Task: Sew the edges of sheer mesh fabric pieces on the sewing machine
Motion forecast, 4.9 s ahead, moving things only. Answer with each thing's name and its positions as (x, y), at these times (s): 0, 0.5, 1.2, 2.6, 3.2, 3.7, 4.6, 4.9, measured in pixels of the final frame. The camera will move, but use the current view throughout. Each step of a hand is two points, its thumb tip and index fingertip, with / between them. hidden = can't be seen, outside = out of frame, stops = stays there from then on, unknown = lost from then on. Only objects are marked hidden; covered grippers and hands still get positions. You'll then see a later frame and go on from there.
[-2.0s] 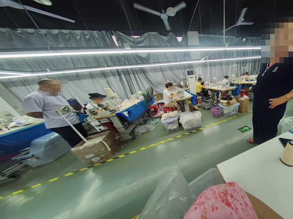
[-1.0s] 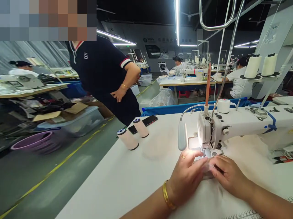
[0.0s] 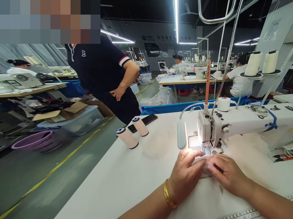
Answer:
sheer pale pink mesh fabric piece: (208, 170) (209, 173) (224, 198) (207, 173) (207, 178) (207, 178) (209, 181) (210, 177)
left hand: (200, 162)/(206, 163) (200, 163)/(204, 168) (218, 193)/(216, 199) (206, 169)/(205, 161) (205, 168)/(202, 170) (206, 166)/(203, 167) (204, 165)/(204, 172) (205, 167)/(205, 171)
right hand: (210, 165)/(212, 173) (213, 168)/(206, 164) (221, 184)/(228, 192) (209, 161)/(212, 167) (207, 165)/(209, 170) (208, 164)/(209, 169) (210, 157)/(211, 162) (213, 160)/(210, 163)

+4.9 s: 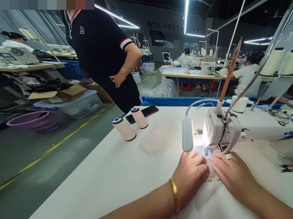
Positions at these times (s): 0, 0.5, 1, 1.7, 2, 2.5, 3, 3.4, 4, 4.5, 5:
sheer pale pink mesh fabric piece: (212, 181) (213, 177) (213, 177) (211, 178) (214, 164) (212, 165) (211, 171) (209, 166) (208, 166) (207, 164) (206, 162)
left hand: (207, 169)/(206, 174) (206, 173)/(209, 166) (207, 172)/(209, 163) (204, 171)/(209, 167) (200, 171)/(209, 162) (205, 163)/(208, 168) (206, 170)/(209, 174) (202, 165)/(207, 168) (201, 164)/(206, 167) (201, 158)/(204, 162) (203, 162)/(198, 158)
right hand: (217, 164)/(212, 166) (216, 161)/(209, 163) (216, 160)/(209, 159) (212, 196)/(215, 181) (220, 164)/(215, 169) (216, 166)/(215, 174) (213, 184)/(216, 180) (212, 180)/(209, 176) (212, 175)/(210, 172) (212, 168)/(208, 161) (214, 170)/(209, 166)

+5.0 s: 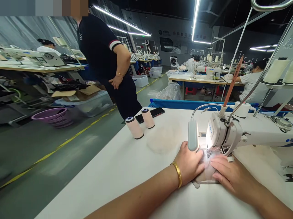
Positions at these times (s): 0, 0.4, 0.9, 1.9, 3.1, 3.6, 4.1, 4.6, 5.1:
sheer pale pink mesh fabric piece: (208, 164) (209, 163) (208, 163) (206, 161) (206, 156) (181, 188) (157, 147) (165, 138) (164, 142)
left hand: (205, 165)/(200, 160) (204, 178)/(203, 175) (205, 176)/(205, 176) (206, 174)/(210, 176) (199, 163)/(198, 167) (166, 180)/(173, 189) (151, 129)/(146, 137) (152, 129)/(152, 133) (150, 131)/(151, 133)
right hand: (216, 173)/(211, 169) (216, 172)/(207, 168) (216, 172)/(211, 175) (217, 169)/(210, 168) (217, 169)/(209, 167) (187, 179)/(191, 185) (168, 145)/(175, 150) (172, 122)/(174, 124) (170, 127)/(173, 128)

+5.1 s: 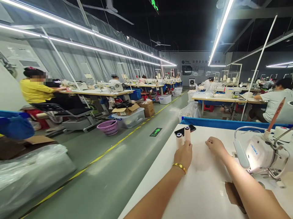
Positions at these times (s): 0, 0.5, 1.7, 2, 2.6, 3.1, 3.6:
sheer pale pink mesh fabric piece: hidden hidden hidden outside outside (264, 205) outside
left hand: (191, 144)/(191, 146) (190, 145)/(191, 143) (208, 158)/(211, 147) unknown
right hand: (204, 142)/(206, 143) (205, 140)/(207, 140) (251, 213)/(248, 211) outside outside (280, 218)/(265, 198) outside

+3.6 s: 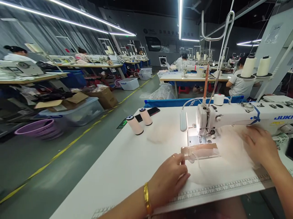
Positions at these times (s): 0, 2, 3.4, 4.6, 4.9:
right hand: (248, 133)/(245, 128) (247, 137)/(244, 134) (199, 149)/(201, 154) (202, 151)/(204, 156) (201, 151)/(204, 156)

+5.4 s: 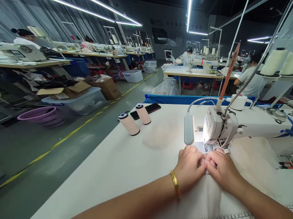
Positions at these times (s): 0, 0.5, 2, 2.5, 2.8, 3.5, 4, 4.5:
sheer pale pink mesh fabric piece: (211, 184) (209, 180) (210, 174) (210, 172) (208, 166) (209, 155) (210, 156) (209, 165)
left hand: (203, 164)/(199, 168) (203, 163)/(205, 170) (203, 162)/(206, 161) (207, 176)/(203, 167) (198, 181)/(201, 178) (200, 159)/(203, 164) (207, 165)/(206, 170) (203, 174)/(201, 183)
right hand: (209, 160)/(213, 168) (211, 157)/(209, 161) (214, 155)/(207, 153) (213, 162)/(209, 161) (210, 179)/(212, 180) (217, 154)/(214, 161) (219, 153)/(216, 159) (213, 171)/(220, 180)

